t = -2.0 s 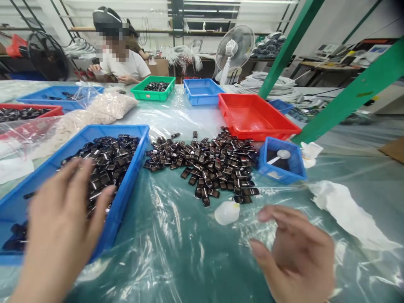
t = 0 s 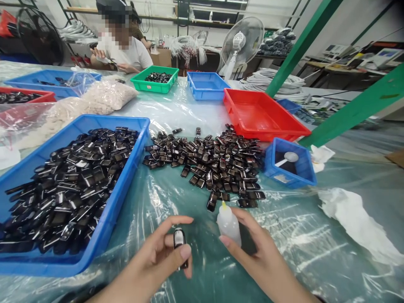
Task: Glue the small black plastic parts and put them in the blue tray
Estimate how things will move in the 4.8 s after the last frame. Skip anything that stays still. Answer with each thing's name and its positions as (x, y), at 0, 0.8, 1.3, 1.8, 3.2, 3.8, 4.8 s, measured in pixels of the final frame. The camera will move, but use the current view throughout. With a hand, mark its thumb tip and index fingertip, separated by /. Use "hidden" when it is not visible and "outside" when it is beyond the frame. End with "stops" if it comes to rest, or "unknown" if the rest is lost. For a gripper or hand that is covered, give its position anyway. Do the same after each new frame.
translucent glue bottle with yellow nozzle: (229, 226) (237, 240) (240, 261) (238, 265) (235, 263) (236, 261) (238, 212)
small black plastic part: (180, 245) (167, 251) (174, 242) (180, 254) (184, 258) (184, 256) (167, 217)
left hand: (193, 239)/(195, 229) (182, 243)/(177, 262) (176, 245)/(185, 237) (185, 262)/(191, 250) (186, 268)/(197, 252) (185, 267)/(199, 243) (161, 217)/(174, 218)
right hand: (223, 231)/(221, 212) (230, 246)/(228, 219) (233, 272)/(227, 238) (228, 286)/(219, 241) (230, 288)/(219, 245) (231, 280)/(220, 245) (238, 218)/(236, 200)

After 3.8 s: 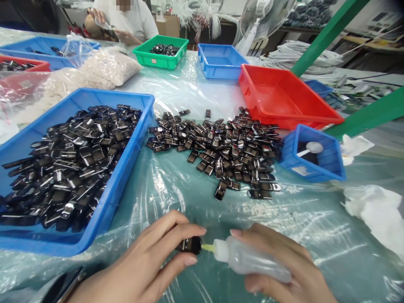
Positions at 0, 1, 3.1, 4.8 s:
translucent glue bottle with yellow nozzle: (252, 258) (253, 204) (264, 208) hidden
small black plastic part: (189, 245) (172, 203) hidden hidden
small black plastic part: (220, 190) (220, 190) (220, 190) (185, 218)
left hand: (190, 255)/(207, 232) (166, 203)/(179, 204) unknown
right hand: (241, 274)/(231, 238) (250, 210)/(249, 190) (282, 227)/(332, 191) unknown

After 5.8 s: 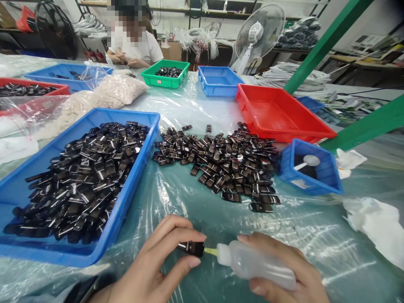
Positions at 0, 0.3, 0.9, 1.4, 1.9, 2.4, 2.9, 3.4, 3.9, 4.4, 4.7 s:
translucent glue bottle with yellow nozzle: (258, 264) (256, 264) (253, 262) (252, 266) (251, 265) (247, 261) (250, 221) (241, 215) stops
small black plastic part: (193, 248) (191, 248) (189, 248) (189, 253) (189, 254) (188, 251) (169, 213) (176, 229) (178, 239) (185, 257) (186, 264)
left hand: (195, 252)/(206, 244) (195, 253)/(207, 243) (195, 255)/(205, 241) (197, 266)/(204, 247) (197, 268)/(206, 250) (197, 261)/(207, 246) (167, 215)/(178, 210) (178, 233)/(191, 216) (180, 243)/(196, 224) (190, 262)/(203, 246) (192, 270)/(207, 244)
right hand: (248, 282)/(240, 243) (244, 279)/(239, 242) (248, 279)/(238, 243) (246, 284)/(237, 243) (246, 284)/(236, 244) (241, 278)/(233, 242) (242, 228)/(241, 207) (198, 261)/(188, 243) (204, 240)/(196, 250) (205, 242)/(200, 252) (201, 250)/(195, 242)

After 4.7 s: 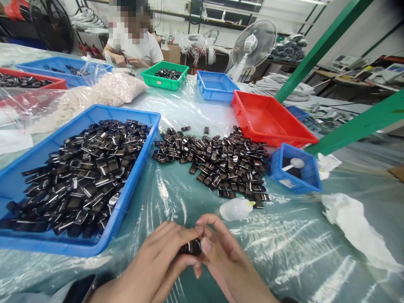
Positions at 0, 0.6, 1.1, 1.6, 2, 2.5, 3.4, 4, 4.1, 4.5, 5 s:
translucent glue bottle with yellow nozzle: (236, 209) (236, 209) (235, 213) (240, 209) (249, 220) (255, 243) (250, 244) stops
small black plastic part: (193, 169) (193, 169) (191, 195) (187, 237) (195, 227) (190, 223) (194, 233) stops
left hand: (195, 255)/(207, 233) (159, 191)/(161, 166) (202, 178)/(202, 172) (199, 229)/(191, 247) (192, 226)/(202, 233) (191, 226)/(202, 216) (193, 237)/(205, 226) (194, 241)/(204, 227) (194, 241)/(204, 228) (196, 241)/(205, 227) (190, 239)/(205, 224)
right hand: (203, 238)/(196, 233) (244, 221)/(261, 199) (233, 219)/(236, 208) (240, 216)/(235, 199) (254, 219)/(236, 208) (256, 240)/(236, 229) (252, 250)/(234, 231) (244, 249)/(232, 231) (243, 248)/(232, 232) (241, 254)/(232, 232) (241, 252)/(233, 231)

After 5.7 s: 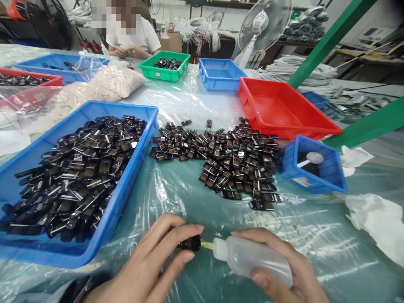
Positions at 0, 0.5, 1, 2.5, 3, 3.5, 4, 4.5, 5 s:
translucent glue bottle with yellow nozzle: (254, 260) (239, 223) (239, 223) (239, 223) (239, 223) (237, 224) (239, 226) (248, 254) (255, 271)
small black plastic part: (190, 243) hidden hidden (200, 264) hidden hidden hidden hidden hidden
left hand: (185, 245)/(202, 229) (197, 246)/(209, 230) (194, 237)/(205, 218) (198, 271)/(211, 258) (124, 188)/(100, 143) (210, 179)/(211, 174) (194, 223)/(194, 237) (181, 226)/(195, 226) (183, 236)/(196, 229)
right hand: (244, 260)/(235, 238) (234, 234)/(234, 211) unknown

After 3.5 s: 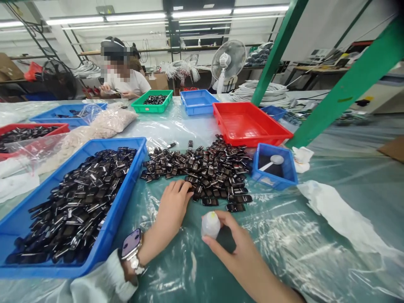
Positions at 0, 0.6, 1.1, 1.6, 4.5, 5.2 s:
translucent glue bottle with yellow nozzle: (211, 225) (212, 226) (215, 246) (216, 255) hidden (216, 214)
small black plastic part: hidden (162, 234) (162, 231) (161, 236) (171, 251) (157, 228)
left hand: (191, 191)/(192, 186) (172, 227)/(174, 240) (162, 231)/(174, 230) (164, 239)/(173, 231) (168, 258)/(180, 240) (158, 233)/(167, 221)
right hand: (207, 232)/(207, 219) (207, 232)/(205, 218) (209, 254)/(207, 227) (208, 264)/(203, 233) unknown

